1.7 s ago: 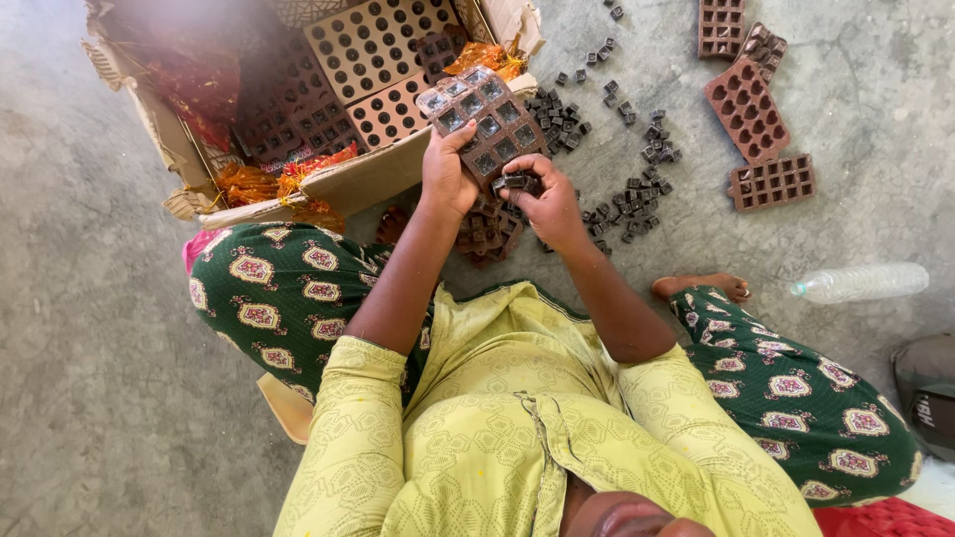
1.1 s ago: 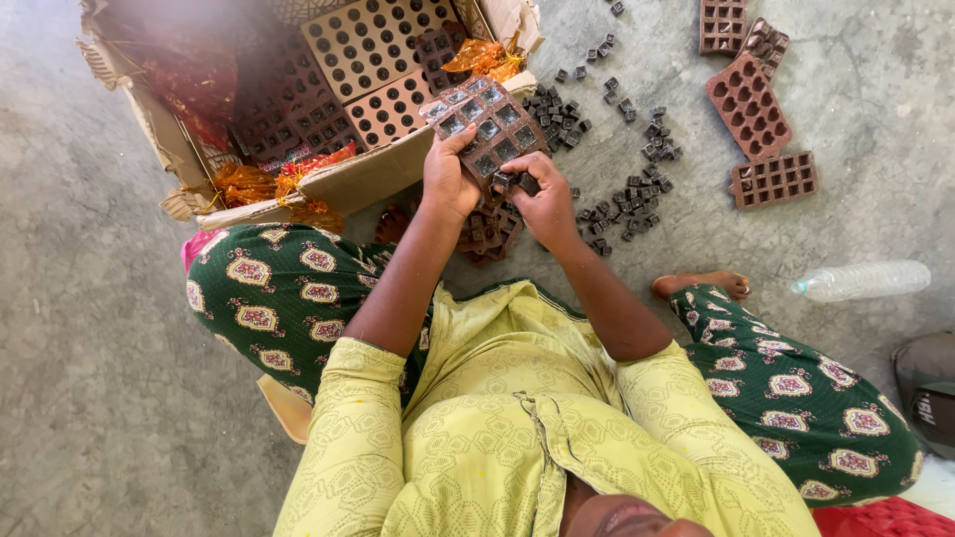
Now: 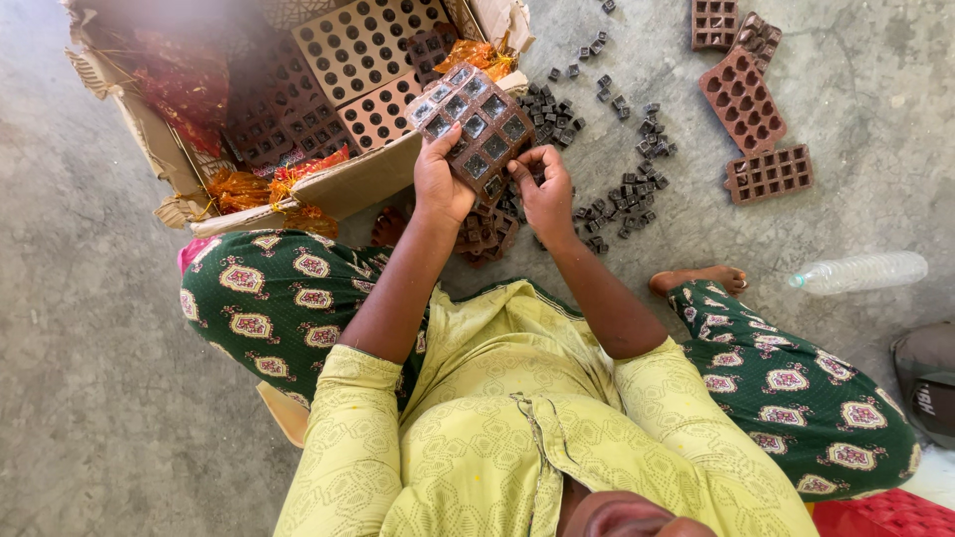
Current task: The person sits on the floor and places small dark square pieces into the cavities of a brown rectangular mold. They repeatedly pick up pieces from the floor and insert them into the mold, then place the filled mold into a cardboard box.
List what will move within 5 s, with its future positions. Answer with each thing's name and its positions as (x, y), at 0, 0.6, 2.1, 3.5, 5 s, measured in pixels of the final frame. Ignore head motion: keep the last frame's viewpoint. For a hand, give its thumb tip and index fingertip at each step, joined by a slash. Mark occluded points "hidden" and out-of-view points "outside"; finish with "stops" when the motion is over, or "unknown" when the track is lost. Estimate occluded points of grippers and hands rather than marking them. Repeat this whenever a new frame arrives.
brown square-cavity mold filled with dark pieces: (470, 128) (488, 142) (393, 112) (420, 128) (420, 133)
left hand: (453, 129)/(448, 108) (475, 137)/(466, 107) (394, 110)/(371, 80) (451, 134)/(451, 117) (478, 160)/(478, 160)
right hand: (511, 163)/(520, 167) (572, 131)/(575, 142) (495, 187)/(474, 151) (509, 197)/(478, 167) (509, 203)/(479, 170)

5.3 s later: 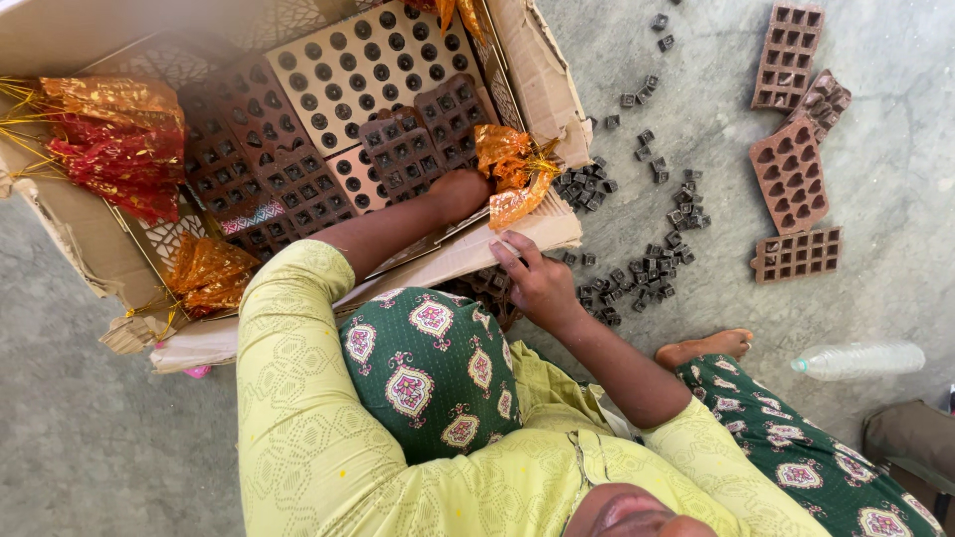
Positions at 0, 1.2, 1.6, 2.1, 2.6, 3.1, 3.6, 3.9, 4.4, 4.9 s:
brown square-cavity mold filled with dark pieces: (403, 161) (409, 169) (400, 161) (406, 167) (406, 169) (406, 173) (406, 175) (405, 174) (407, 170) (411, 188)
left hand: (478, 198)/(479, 198) (464, 171)/(472, 119) (482, 195)/(484, 161) (443, 219)/(446, 151) (401, 234)/(415, 172) (407, 236)/(416, 172) (377, 237)/(395, 227) (382, 238)/(392, 229) (385, 234)/(400, 220) (380, 191)/(384, 171)
right hand: (522, 272)/(495, 242) (513, 267)/(489, 243) (512, 268)/(489, 244) (516, 275)/(489, 247) (514, 272)/(489, 245) (517, 273)/(489, 245) (514, 269)/(491, 245) (513, 267)/(491, 245) (513, 262)/(491, 239) (549, 255)/(532, 232)

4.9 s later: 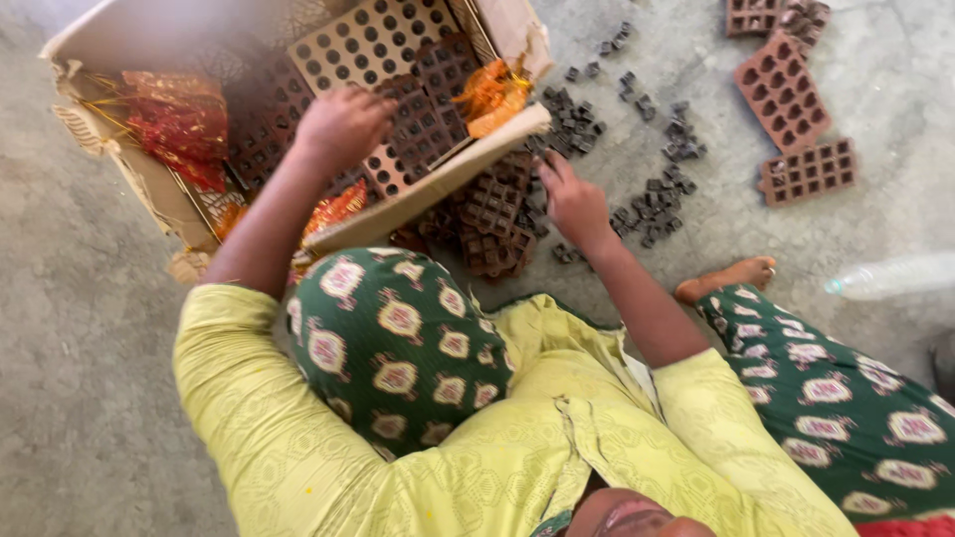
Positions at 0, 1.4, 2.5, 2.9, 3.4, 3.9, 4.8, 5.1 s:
brown square-cavity mold filled with dark pieces: (419, 121) (426, 103) (404, 91) (401, 83) (404, 86) (409, 81) (422, 93) (423, 95)
bunch of shiny orange pouches: (494, 95) (517, 102) (504, 105) stops
left hand: (390, 123)/(394, 105) (442, 99)/(435, 91) (481, 129)/(479, 122) (463, 135)/(466, 129) (419, 109)/(442, 100) (439, 106)/(453, 94) (404, 53)/(410, 17) (403, 43)/(404, 29)
right hand: (556, 185)/(538, 161) (490, 84)/(498, 74) (499, 117)/(470, 107) stops

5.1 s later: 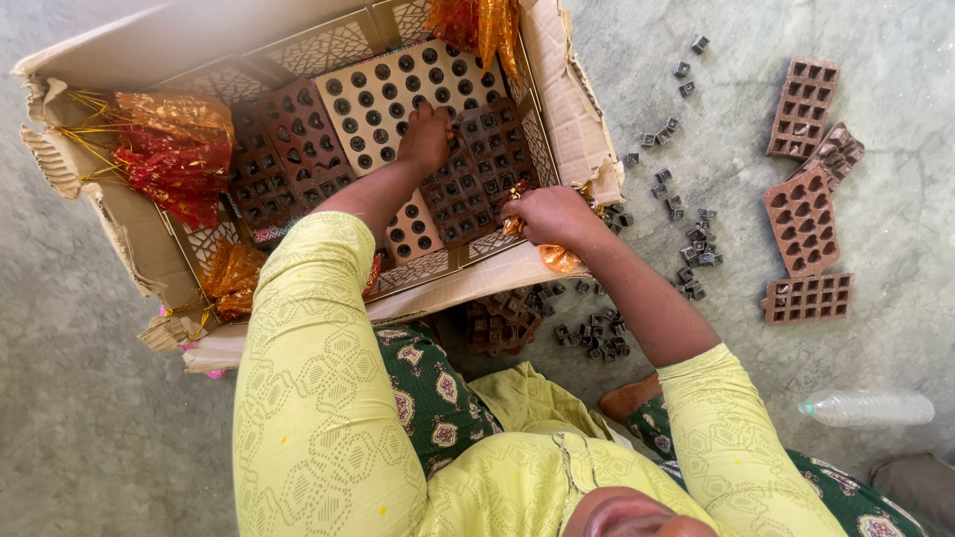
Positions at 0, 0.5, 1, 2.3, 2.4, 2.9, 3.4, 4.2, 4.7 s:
brown square-cavity mold, mostly empty: (506, 304) (506, 304) (506, 304) (506, 304) (506, 304) (506, 304) (507, 248) (495, 230) (597, 286)
bunch of shiny orange pouches: (537, 227) (534, 225) (532, 210) (531, 197) stops
left hand: (441, 137)/(443, 123) (471, 176)/(468, 132) (466, 236)/(485, 186) (477, 173)/(504, 163) (462, 171)/(495, 159) (524, 230)/(526, 196) (534, 279)/(531, 246) (496, 257)/(499, 232) (583, 284)/(570, 265)
right hand: (534, 230)/(504, 216) (531, 230)/(503, 212) (492, 218)/(487, 185) (613, 274)/(611, 282) (612, 276)/(611, 283) (595, 262)/(601, 272) (590, 275)/(597, 285) (579, 279)/(583, 284) (643, 252)/(595, 244)

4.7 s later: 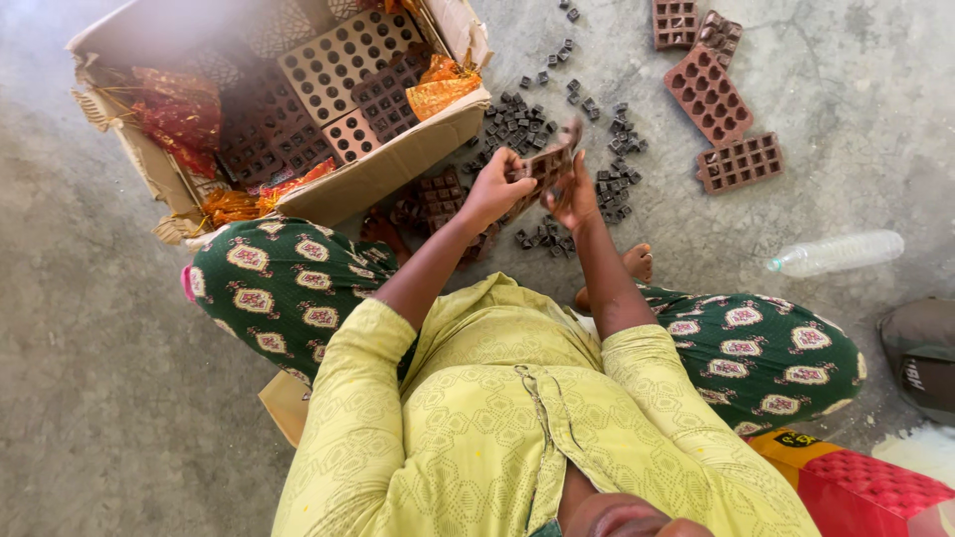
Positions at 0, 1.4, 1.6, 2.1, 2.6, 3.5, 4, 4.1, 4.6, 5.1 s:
brown square-cavity mold, mostly empty: (537, 175) (519, 184) (522, 180) (522, 196) (503, 171) (512, 164) (516, 161) (516, 166) (501, 150) (518, 177)
left hand: (530, 182)/(516, 169) (525, 179)/(513, 162) (528, 182)/(515, 165) (528, 188)/(517, 175) (497, 155)/(492, 147) (501, 174)/(501, 152) (507, 167)/(503, 152) (505, 162)/(506, 157) (506, 173)/(491, 142) (515, 176)/(513, 163)
right hand: (584, 152)/(544, 159) (521, 177)/(527, 155) (525, 183)/(526, 149) (540, 161)/(542, 152) (531, 179)/(531, 169) (538, 170)/(534, 166) (542, 163)/(542, 157) (542, 159)/(536, 155) (533, 170)/(532, 167) (574, 158)/(580, 123)

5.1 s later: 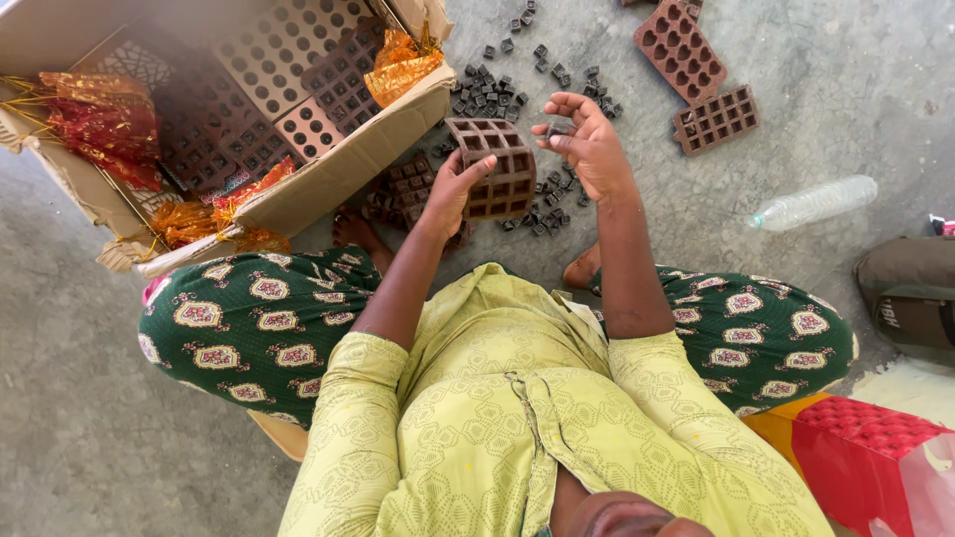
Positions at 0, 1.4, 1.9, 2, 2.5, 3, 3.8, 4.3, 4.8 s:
brown square-cavity mold, mostly empty: (494, 166) (495, 171) (496, 176) (495, 173) (501, 172) (504, 168) (501, 167) (499, 166) (515, 154)
small dark square piece: (560, 130) (494, 143) (475, 145) (476, 141) (485, 139) (489, 137) (485, 138) (482, 133) (492, 117)
handful of small dark square pieces: hidden hidden hidden hidden hidden (562, 174) (553, 173) (578, 155) (592, 127)
left hand: (491, 165)/(487, 148) (504, 185)/(501, 152) (495, 174)/(484, 155) (497, 173)/(485, 154) (503, 172)/(491, 151) (505, 169)/(496, 149) (499, 170)/(494, 152) (498, 167)/(490, 148) (507, 147)/(507, 134)
right hand: (553, 142)/(556, 102) (505, 161)/(498, 145) (607, 143)/(612, 135) (611, 165)/(622, 157) (596, 164)/(601, 135) (554, 167)/(555, 152) (556, 176)/(552, 159) (577, 143)/(577, 134) (598, 125)/(590, 102)

